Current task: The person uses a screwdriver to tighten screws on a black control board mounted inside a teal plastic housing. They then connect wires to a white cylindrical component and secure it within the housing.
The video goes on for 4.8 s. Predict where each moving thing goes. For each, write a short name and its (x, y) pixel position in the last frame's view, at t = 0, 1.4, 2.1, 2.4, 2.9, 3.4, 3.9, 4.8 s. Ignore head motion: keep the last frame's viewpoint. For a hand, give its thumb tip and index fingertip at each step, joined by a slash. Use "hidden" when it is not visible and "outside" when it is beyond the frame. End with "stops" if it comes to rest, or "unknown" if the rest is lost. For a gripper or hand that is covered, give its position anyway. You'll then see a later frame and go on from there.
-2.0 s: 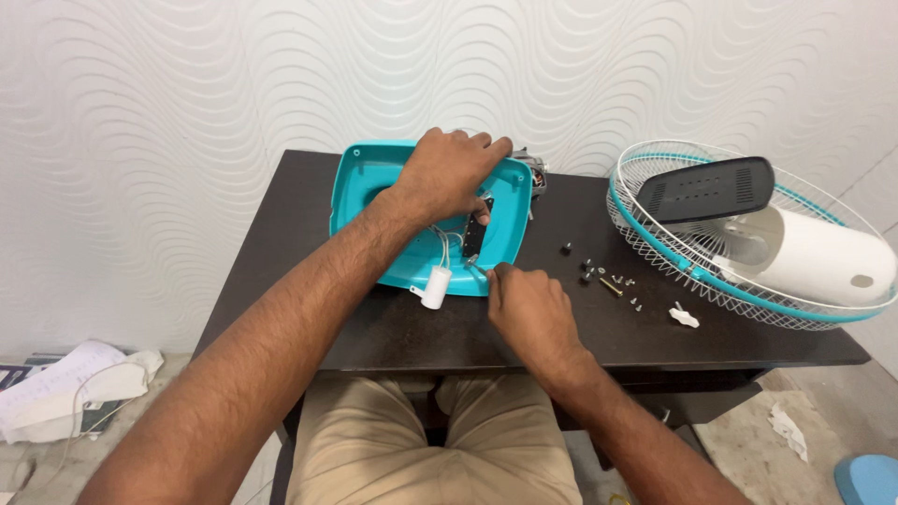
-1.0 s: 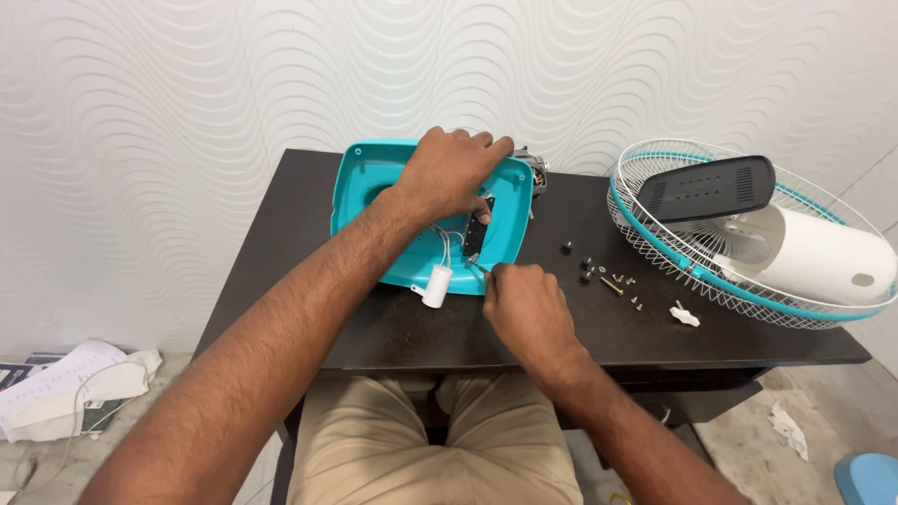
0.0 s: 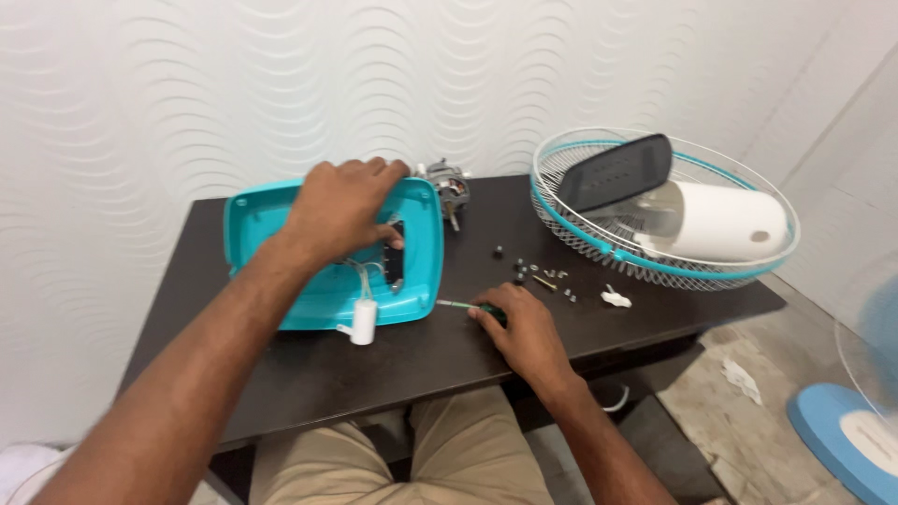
green-handled screwdriver: (476, 307) (496, 310) stops
small silver screw: (572, 299) (572, 299) (572, 299) (572, 299) (572, 299) (572, 299) (575, 292) (586, 283)
right hand: (474, 312)/(477, 304) (583, 293)/(588, 286) (584, 300)/(584, 287) (584, 302)/(580, 287) (583, 301)/(573, 285) (580, 301)/(572, 279) (577, 300)/(570, 282) (587, 285)/(590, 280)

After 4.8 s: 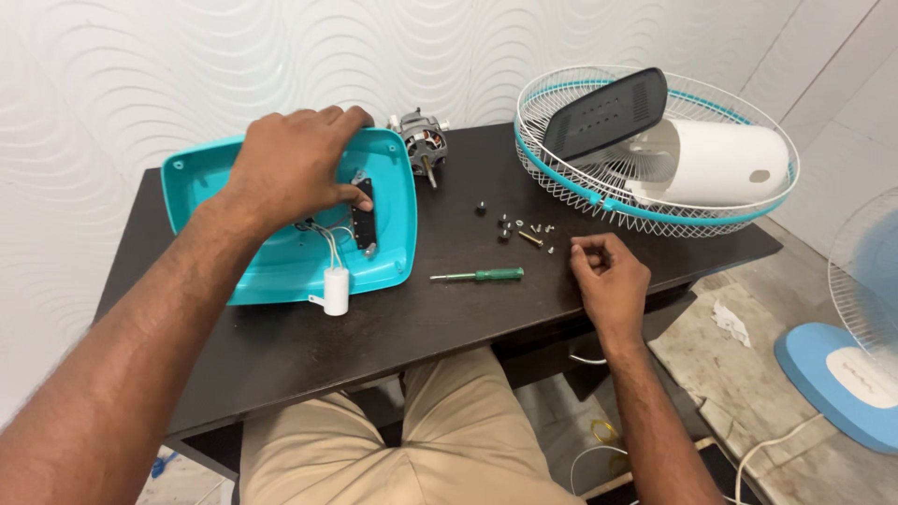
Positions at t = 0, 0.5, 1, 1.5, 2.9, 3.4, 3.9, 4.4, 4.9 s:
teal plastic fan base housing: (292, 216) (302, 220) (304, 219) (308, 220) stops
small silver screw: (574, 244) (520, 254) (433, 214) (389, 198) (361, 182) (364, 182) (365, 179) stops
left hand: (369, 209)/(362, 126) (362, 202)/(368, 130) (373, 198)/(363, 134) (351, 189)/(371, 131) (362, 185)/(345, 131) (362, 184)/(348, 130) (361, 184)/(346, 129) (360, 186)/(347, 129) (371, 195)/(346, 137)
right hand: (576, 247)/(579, 241) (522, 260)/(522, 245) (439, 227)/(437, 209) (395, 205)/(392, 193) (367, 180)/(369, 172) (367, 177)/(373, 172) (370, 179)/(372, 169) (386, 180)/(388, 150) (464, 261)/(473, 239)

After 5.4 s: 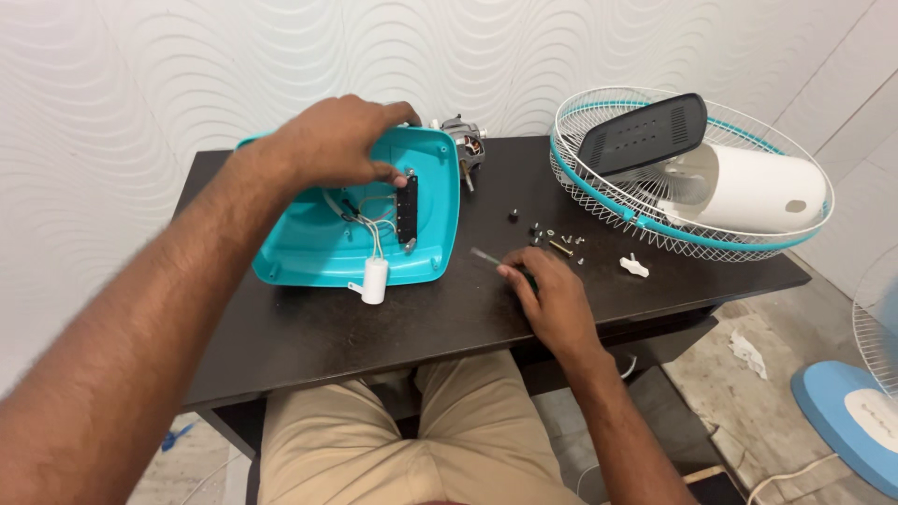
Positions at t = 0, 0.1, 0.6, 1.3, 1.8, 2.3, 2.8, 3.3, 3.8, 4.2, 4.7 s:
green-handled screwdriver: (509, 268) (499, 264) (459, 219) (440, 208) (441, 203) (442, 204) (445, 201) (447, 199) (441, 203) (481, 200) (500, 268)
right hand: (502, 270)/(510, 264) (495, 270)/(504, 263) (471, 227)/(473, 206) (445, 212)/(441, 186) (442, 208)/(438, 182) (442, 205)/(438, 182) (443, 204)/(439, 181) (439, 205)/(439, 181) (429, 204)/(431, 186) (481, 203)/(479, 179) (498, 276)/(502, 261)

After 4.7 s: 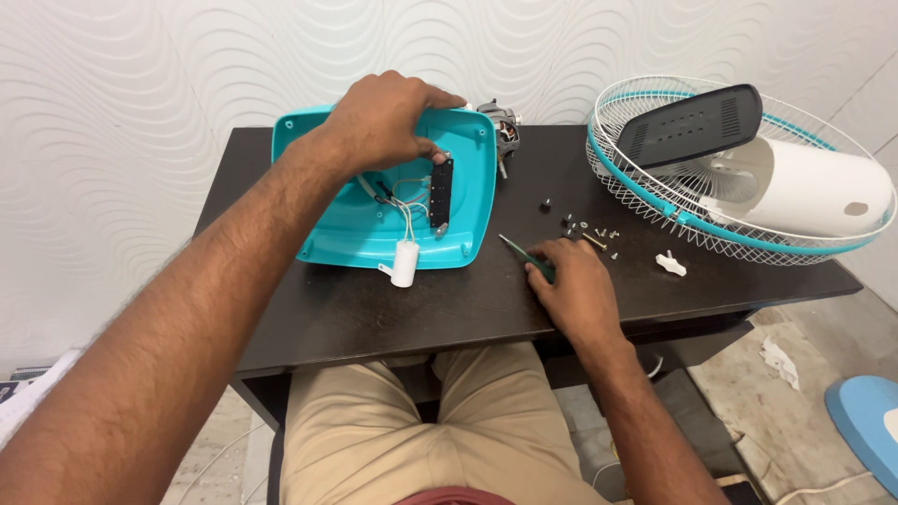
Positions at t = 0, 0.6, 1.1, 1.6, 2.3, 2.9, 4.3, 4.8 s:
small silver screw: (448, 156) (448, 156) (447, 157) (444, 159) (582, 279) (589, 278) (597, 277) (597, 277)
left hand: (441, 165)/(457, 103) (420, 132)/(457, 103) (414, 132)/(455, 103) stops
right hand: (529, 269)/(533, 254) (511, 202)/(515, 189) (439, 167)/(446, 150) (451, 174)/(445, 156) (586, 282)/(591, 271) (594, 284)/(594, 273) (623, 254)/(629, 238) (612, 254)/(618, 249)

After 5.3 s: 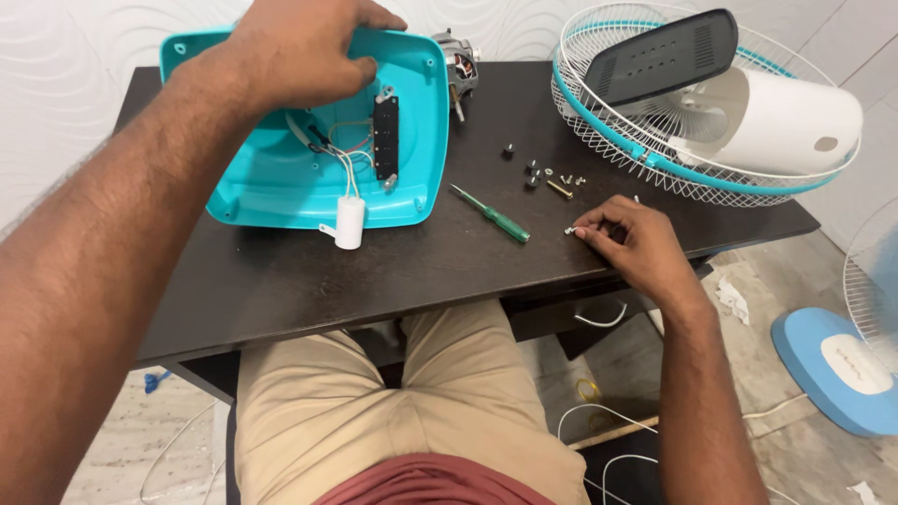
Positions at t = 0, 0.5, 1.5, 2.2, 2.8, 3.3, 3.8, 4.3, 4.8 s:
teal plastic fan base housing: (310, 130) (309, 130) (316, 133) (325, 141) (334, 147) stops
small silver screw: (574, 230) (577, 230) (579, 233) (512, 176) (391, 104) (385, 105) (392, 103) (395, 99) (403, 98)
left hand: (360, 70)/(387, 17) (361, 70)/(382, 19) (360, 71)/(393, 25) (365, 92)/(400, 34) (368, 101)/(404, 41) (377, 109)/(402, 39) (379, 101)/(405, 40) (392, 108)/(407, 42) (394, 109)/(407, 42)
right hand: (578, 235)/(578, 228) (586, 236)/(576, 224) (585, 242)/(581, 230) (520, 188)/(521, 175) (396, 108)/(395, 99) (396, 107)/(398, 93) (398, 98)/(400, 95) (403, 97)/(400, 91) (415, 96)/(407, 79)

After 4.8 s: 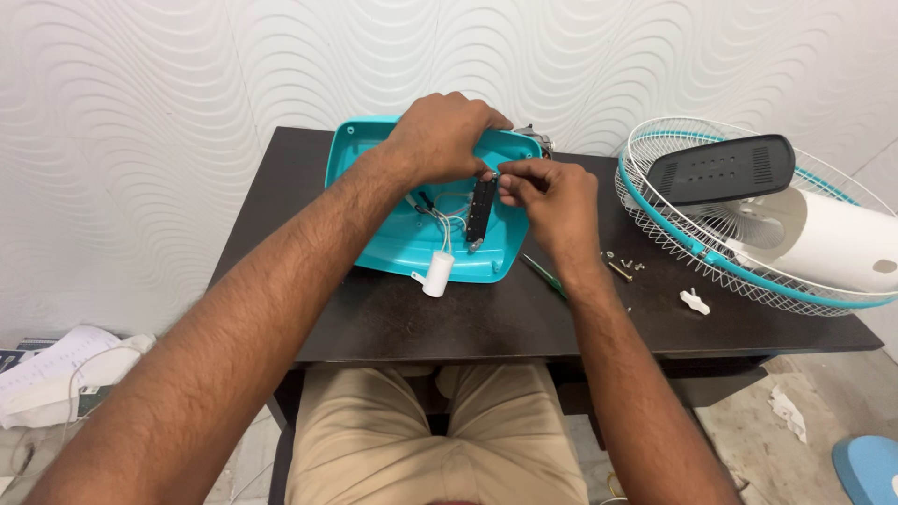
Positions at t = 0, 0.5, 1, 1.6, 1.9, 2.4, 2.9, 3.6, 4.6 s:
green-handled screwdriver: (551, 281) (551, 281) (551, 281) (551, 281) (551, 281) (551, 281) (567, 263) (529, 207) (520, 197)
right hand: (506, 174)/(502, 160) (626, 281)/(642, 264) (622, 324)/(633, 298) (627, 324)/(628, 303) (628, 310)/(632, 301) (616, 297)/(628, 278) (575, 271)/(572, 256) (526, 210)/(525, 185) (515, 187)/(515, 186)

